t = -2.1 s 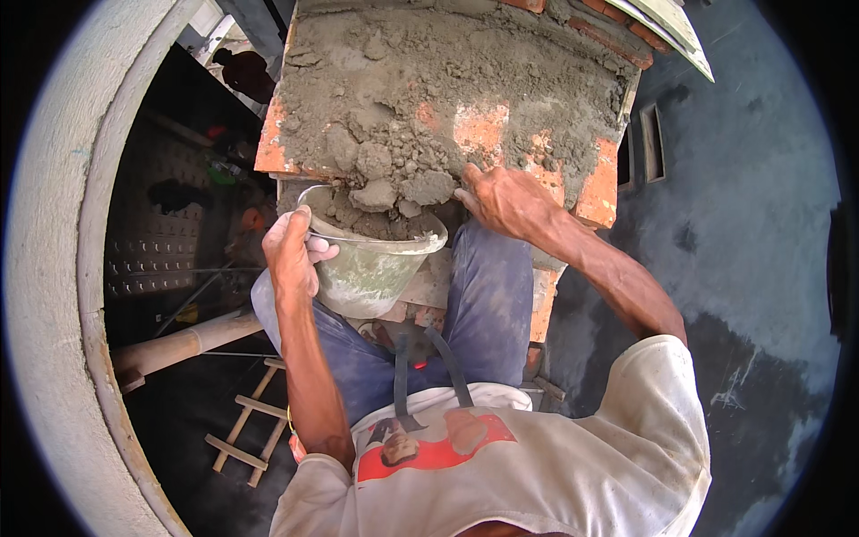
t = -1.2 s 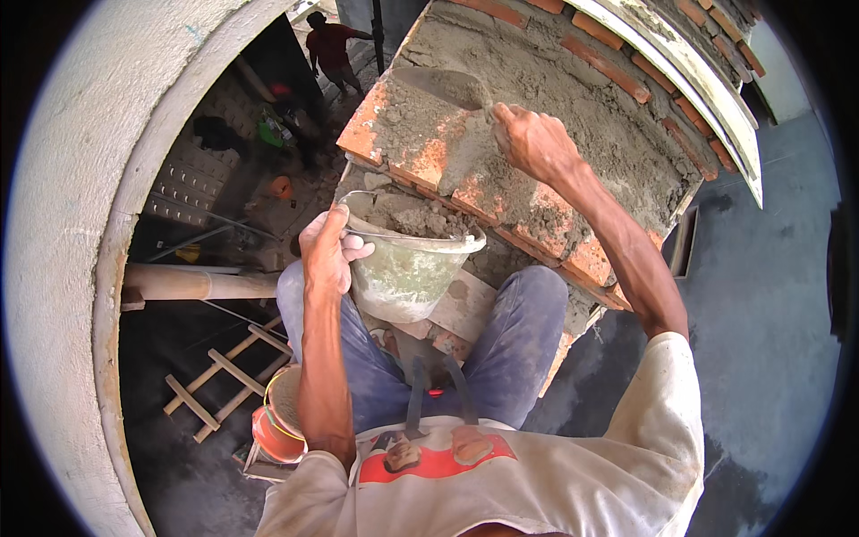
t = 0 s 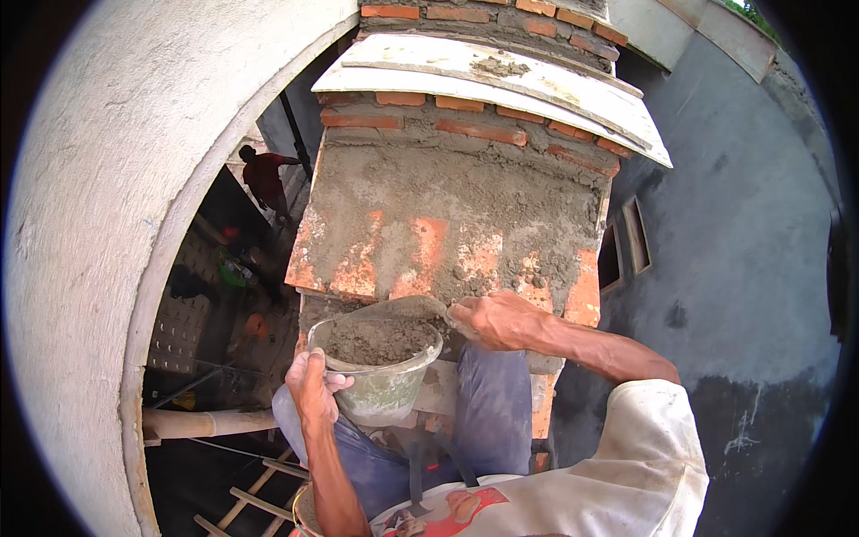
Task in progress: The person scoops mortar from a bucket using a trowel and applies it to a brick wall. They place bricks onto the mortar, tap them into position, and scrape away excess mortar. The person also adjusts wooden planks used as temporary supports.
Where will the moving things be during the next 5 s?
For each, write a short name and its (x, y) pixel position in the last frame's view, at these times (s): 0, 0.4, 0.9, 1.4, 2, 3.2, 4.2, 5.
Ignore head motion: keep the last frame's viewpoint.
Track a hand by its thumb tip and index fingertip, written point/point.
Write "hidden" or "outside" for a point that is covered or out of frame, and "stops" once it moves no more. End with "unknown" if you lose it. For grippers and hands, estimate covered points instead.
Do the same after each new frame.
green mortar bucket: (376, 362) (376, 364) (403, 365) (385, 365) (377, 371) (369, 384) (375, 382) (392, 370)
wooden-handled trowel: (427, 311) (400, 303) (407, 310) (493, 283) (398, 351) (398, 351) (405, 356) (396, 365)
left hand: (315, 350)/(324, 356) (314, 352)/(323, 356) (343, 362)/(347, 367) (319, 374)/(324, 369) (305, 386)/(311, 377) (307, 398)/(313, 402) (318, 371)/(309, 379) (366, 269)/(352, 244)
right hand: (470, 314)/(460, 297) (450, 317)/(440, 303) (446, 349)/(435, 325) (519, 331)/(517, 304) (556, 303)/(574, 286) (486, 356)/(492, 333) (442, 380)/(445, 363) (584, 307)/(586, 314)

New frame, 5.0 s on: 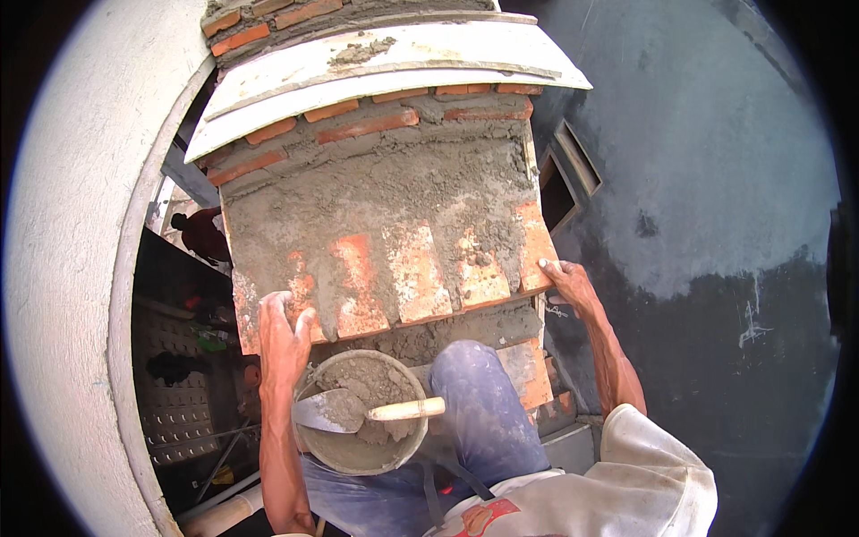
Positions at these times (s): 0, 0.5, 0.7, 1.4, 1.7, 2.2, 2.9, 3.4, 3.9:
narrow wooden plank: (378, 58) (378, 58) (378, 58) (378, 58) (358, 70) (359, 62) outside outside outside
left hand: (307, 314)/(285, 295) (379, 302)/(309, 264) (382, 307)/(311, 266) (383, 305)/(312, 266) (389, 307)/(316, 269) (392, 310)/(321, 273) (394, 308)/(323, 273) (393, 303)/(321, 273) (387, 303)/(316, 264)
right hand: (544, 262)/(550, 265) (538, 271)/(547, 284) (542, 279)/(553, 293) (462, 107)/(448, 42) (447, 102)/(395, 51) (440, 40)/(407, 28) outside outside (428, 80)/(420, 116)

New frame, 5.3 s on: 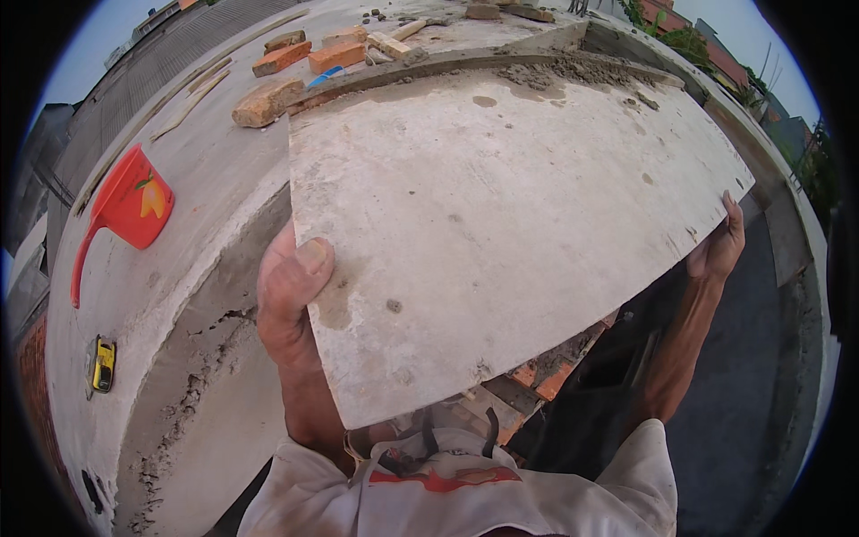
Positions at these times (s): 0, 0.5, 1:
wide white board: (497, 222) (302, 38) (252, 56)
left hand: (309, 252)/(309, 196) (171, 111)/(189, 92) (178, 111)/(182, 107)
right hand: (730, 198)/(716, 175) (466, 10)/(460, 12) (518, 281)/(509, 277)

